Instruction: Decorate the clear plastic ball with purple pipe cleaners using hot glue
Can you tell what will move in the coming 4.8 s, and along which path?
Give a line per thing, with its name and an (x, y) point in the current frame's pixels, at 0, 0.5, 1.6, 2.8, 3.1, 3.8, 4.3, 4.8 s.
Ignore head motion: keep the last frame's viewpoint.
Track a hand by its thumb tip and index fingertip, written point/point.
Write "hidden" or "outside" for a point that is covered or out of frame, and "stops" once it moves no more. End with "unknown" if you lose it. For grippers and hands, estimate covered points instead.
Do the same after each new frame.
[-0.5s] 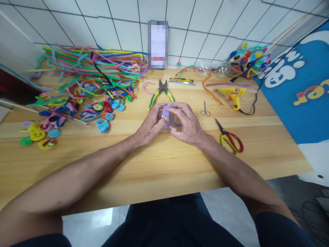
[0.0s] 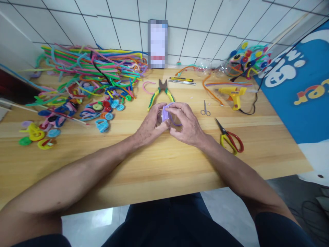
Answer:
left hand: (171, 121)/(168, 106) (170, 120)/(168, 105) (172, 126)/(172, 108) stops
right hand: (171, 126)/(162, 110) (170, 126)/(163, 111) (172, 113)/(174, 114) (172, 115)/(175, 116) (170, 113)/(175, 113) (172, 111)/(175, 111) stops

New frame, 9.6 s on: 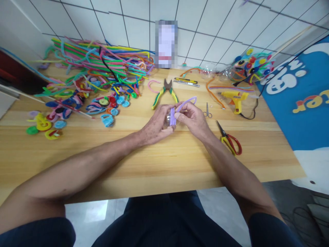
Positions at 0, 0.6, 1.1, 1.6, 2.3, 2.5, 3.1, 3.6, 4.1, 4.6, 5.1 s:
left hand: (174, 127)/(178, 108) (175, 130)/(178, 108) (175, 130)/(179, 107) (175, 130)/(179, 108) (175, 124)/(177, 108) (176, 124)/(177, 108) (171, 114)/(171, 105) (171, 115)/(170, 104) (171, 116)/(170, 105) (172, 120)/(173, 103) (171, 119)/(178, 106)
right hand: (172, 115)/(176, 113) (173, 112)/(177, 111) (174, 111)/(178, 111) (174, 111)/(178, 111) (173, 110)/(177, 112) (173, 110)/(177, 112) (173, 114)/(178, 110) (171, 121)/(172, 113) (170, 122)/(171, 108) (173, 124)/(167, 109) (173, 124)/(168, 111)

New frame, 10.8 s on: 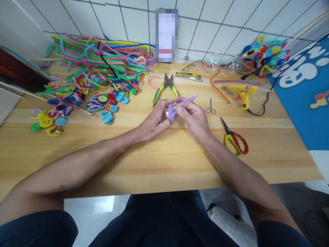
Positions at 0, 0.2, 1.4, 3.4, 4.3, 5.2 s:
yellow hot glue gun: (244, 92) (244, 92) (244, 92) (255, 82) (203, 104) (203, 104)
right hand: (175, 108)/(173, 112) (175, 108)/(174, 113) (173, 108)/(175, 108) (245, 91)/(243, 86) (194, 112)/(197, 113) (195, 111)/(199, 115)

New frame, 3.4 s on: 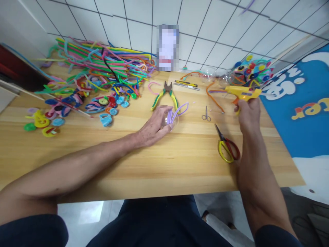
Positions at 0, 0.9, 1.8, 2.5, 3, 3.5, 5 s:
yellow hot glue gun: (245, 94) (200, 111) (201, 112) (204, 112) (239, 97) (239, 103) (236, 105)
right hand: (236, 102)/(234, 97) (190, 118)/(193, 120) (192, 118)/(195, 121) (194, 119)/(197, 122) (222, 105)/(226, 103) (234, 113)/(239, 113) (170, 110)/(174, 110)

